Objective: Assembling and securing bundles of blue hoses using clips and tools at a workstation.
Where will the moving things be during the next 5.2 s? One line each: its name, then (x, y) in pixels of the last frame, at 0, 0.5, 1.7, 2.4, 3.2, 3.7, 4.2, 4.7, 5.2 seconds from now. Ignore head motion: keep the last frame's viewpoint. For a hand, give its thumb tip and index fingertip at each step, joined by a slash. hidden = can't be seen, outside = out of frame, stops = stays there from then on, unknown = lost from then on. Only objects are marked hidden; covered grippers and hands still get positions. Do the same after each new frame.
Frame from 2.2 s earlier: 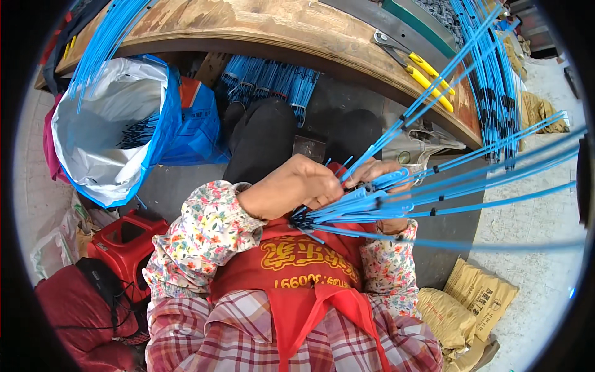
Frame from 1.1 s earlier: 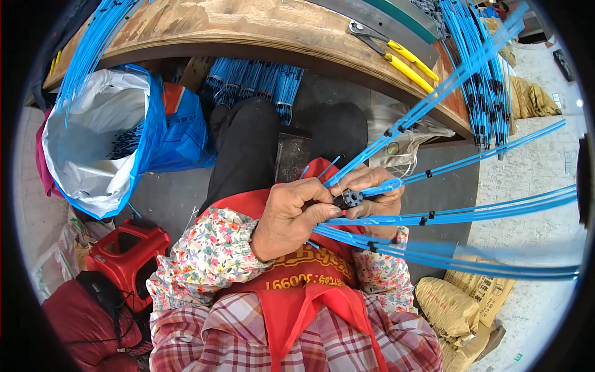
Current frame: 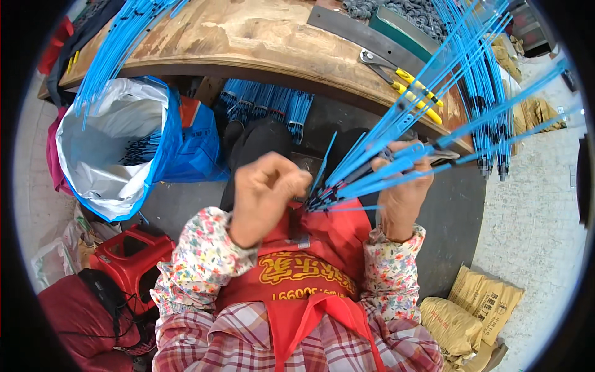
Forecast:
blue rib assembly with gray hub: (390, 163) (342, 159) (329, 175) (328, 183) (253, 120) (250, 134) (261, 153) (272, 155) (277, 158)
yellow-handled pliers: (402, 84) (402, 84) (402, 84) (402, 84) (402, 84) (431, 91) (308, 218) (307, 218) (336, 205)
left hand: (306, 178)/(301, 177) (333, 194)/(318, 154) (326, 199)/(326, 188) (326, 210)/(325, 194) (284, 139)/(285, 136) (272, 157)/(285, 145) (263, 180)/(297, 164) (278, 187)/(306, 173) (290, 188)/(303, 167)
right hand: (375, 162)/(390, 153) (330, 164)/(338, 148) (339, 196)/(335, 185) (328, 200)/(338, 195) (420, 107)/(431, 98) (424, 111)/(438, 105) (345, 238)/(303, 234) (341, 231)/(294, 249) (338, 239)/(345, 206)

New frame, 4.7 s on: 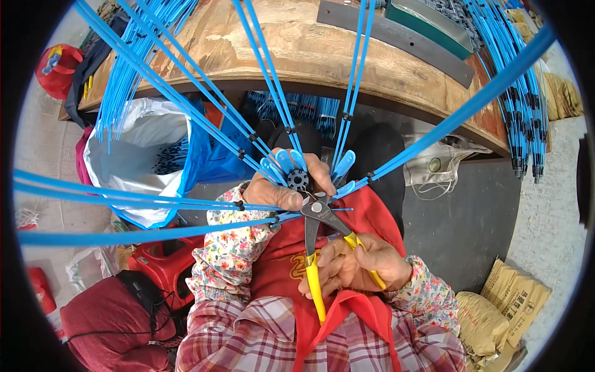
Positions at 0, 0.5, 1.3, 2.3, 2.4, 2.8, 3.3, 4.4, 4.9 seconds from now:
blue rib assembly with gray hub: (293, 175) (300, 173) (299, 169) (311, 171) (317, 169) (286, 157) (309, 160) (300, 172) (305, 174)
yellow-handled pliers: (330, 237) (361, 220) (355, 225) (370, 218) (370, 211) (360, 228) (374, 211) (341, 232) (343, 236)
left hand: (298, 209)/(329, 188) (314, 204)/(328, 179) (310, 205)/(325, 174) (325, 202)/(337, 176) (330, 200)/(341, 175) (294, 184)/(302, 161) (324, 190)/(337, 165) (298, 197)/(323, 184) (307, 204)/(332, 184)
right hand: (363, 249)/(318, 265) (362, 255)/(372, 217) (374, 257)/(366, 246) (375, 248)/(383, 226) (374, 233)/(399, 210) (367, 272)/(359, 247) (364, 240)/(395, 209) (359, 250)/(342, 261) (365, 254)/(348, 268)

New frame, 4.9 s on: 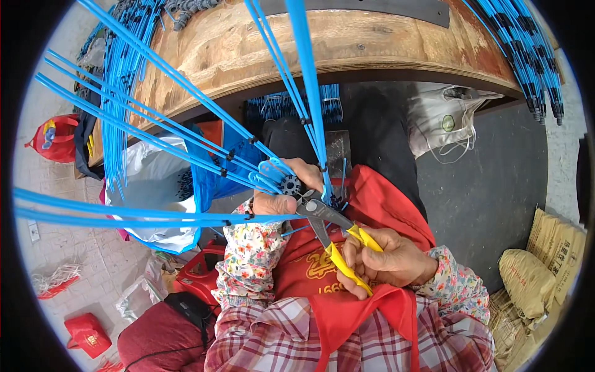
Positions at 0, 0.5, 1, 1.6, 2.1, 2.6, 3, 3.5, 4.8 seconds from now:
blue rib assembly with gray hub: (284, 179) (284, 180) (313, 174) (318, 177) (324, 175) (234, 146) (225, 146) hidden hidden
yellow-handled pliers: (337, 235) (337, 238) (373, 219) (377, 223) (386, 214) (368, 96) (384, 27) stops
left hand: (290, 210)/(319, 181) (276, 227)/(324, 192) (323, 208)/(343, 181) (335, 207)/(343, 185) (347, 199)/(345, 182) (258, 161)/(257, 139) (212, 147)/(229, 129) (258, 81)/(287, 46) (198, 121)/(199, 110)
right hand: (366, 250)/(354, 266) (366, 253)/(353, 269) (385, 248)/(390, 234) (385, 251)/(387, 241) (389, 247)/(407, 228) (382, 142)/(398, 113) (344, 152)/(355, 63) unknown

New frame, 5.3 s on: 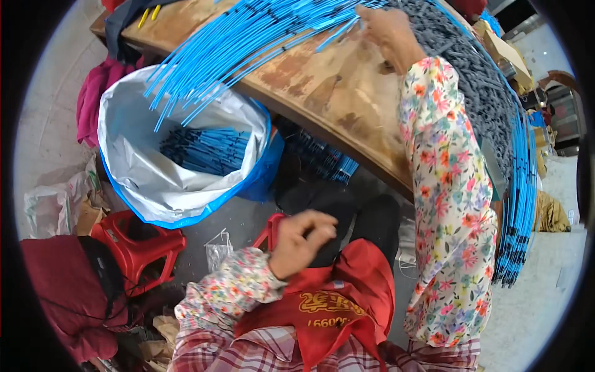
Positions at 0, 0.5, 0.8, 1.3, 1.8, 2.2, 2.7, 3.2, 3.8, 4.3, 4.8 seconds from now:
bundle of blue ribs with black tips: hidden (308, 47) (329, 45) (357, 44) (396, 77) (490, 139) (402, 223) (390, 212) (379, 212) (401, 226) (380, 222)
left hand: (330, 229)/(331, 223) (318, 241)/(320, 235) (320, 240)/(323, 235) (321, 238)/(324, 233) (279, 304)/(281, 297) (314, 198)/(297, 138) (395, 171)/(402, 138) (375, 136)/(379, 123) (335, 128)/(337, 121) (361, 145)/(374, 121) (362, 158)/(372, 132)
right hand: (353, 12)/(360, 24) (333, 5)/(340, 13) outside/(344, 6) (369, 10)/(373, 15) (405, 22)/(405, 28) (486, 114)/(479, 100) (414, 229)/(394, 222) (405, 204)/(402, 197) (422, 190)/(421, 189) (437, 210)/(430, 203) (393, 192)/(381, 193)

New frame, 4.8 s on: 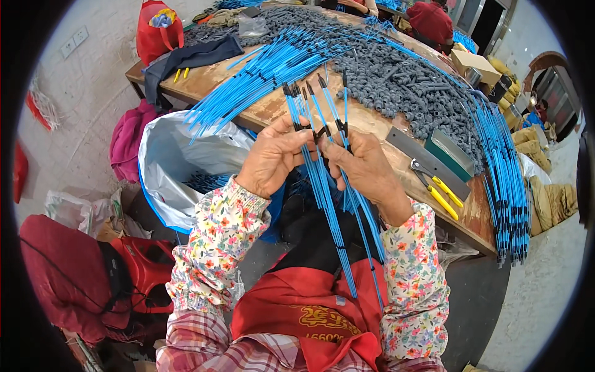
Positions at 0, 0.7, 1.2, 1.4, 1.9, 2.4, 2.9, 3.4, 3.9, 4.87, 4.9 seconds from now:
bundle of blue ribs with black tips: (330, 177) (286, 174) (258, 167) (239, 165) (213, 164) (232, 166) (255, 173) (260, 184) (236, 209) (429, 185) (431, 188)
single blue rib with black joints: hidden hidden hidden hidden hidden (327, 53) (364, 68) (409, 110) (403, 121) (450, 203) (451, 206)
single blue rib with black joints: hidden hidden hidden hidden hidden hidden (312, 82) (317, 95) stops
left hand: (306, 132)/(311, 120) (279, 141)/(273, 131) (234, 141)/(237, 135) (210, 151)/(217, 140) (182, 164)/(190, 144) (211, 150)/(221, 137) (236, 148)/(248, 139) (238, 137)/(244, 130) (193, 166)/(195, 151) (487, 101)/(484, 93) (495, 101)/(492, 93)
right hand: (326, 145)/(325, 155) (289, 148)/(299, 145) (306, 94)/(309, 101) (312, 65)/(315, 72) (311, 58)/(316, 65) (342, 58)/(341, 63) (394, 62)/(388, 61) (411, 69)/(405, 71) (406, 125)/(397, 130) (403, 212)/(425, 168) (407, 213)/(428, 169)

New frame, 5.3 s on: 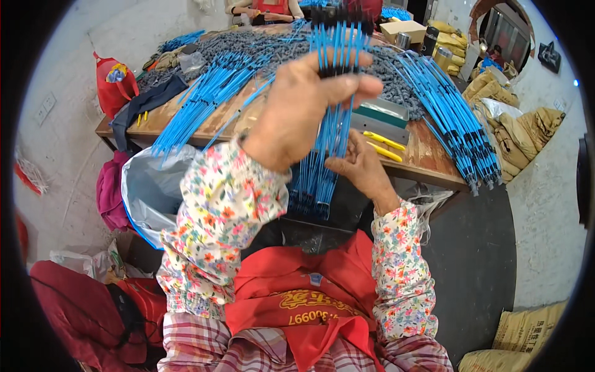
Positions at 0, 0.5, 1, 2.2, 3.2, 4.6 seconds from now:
bundle of blue ribs with black tips: (331, 116) (311, 148) (300, 161) (263, 187) (231, 171) (293, 128)
single blue rib with black joints: (246, 102) (246, 102) (246, 102) (246, 102) (273, 92) hidden
left hand: (356, 71)/(362, 58) (315, 115)/(329, 109) (304, 134)/(315, 130) (264, 183)/(272, 181) (221, 158)/(219, 148) (298, 108)/(303, 98)
right hand: (324, 161)/(333, 127) (307, 193)/(313, 176) (317, 192)/(327, 176) (269, 108)/(274, 118) (292, 137)/(306, 141) (328, 190)/(338, 185)

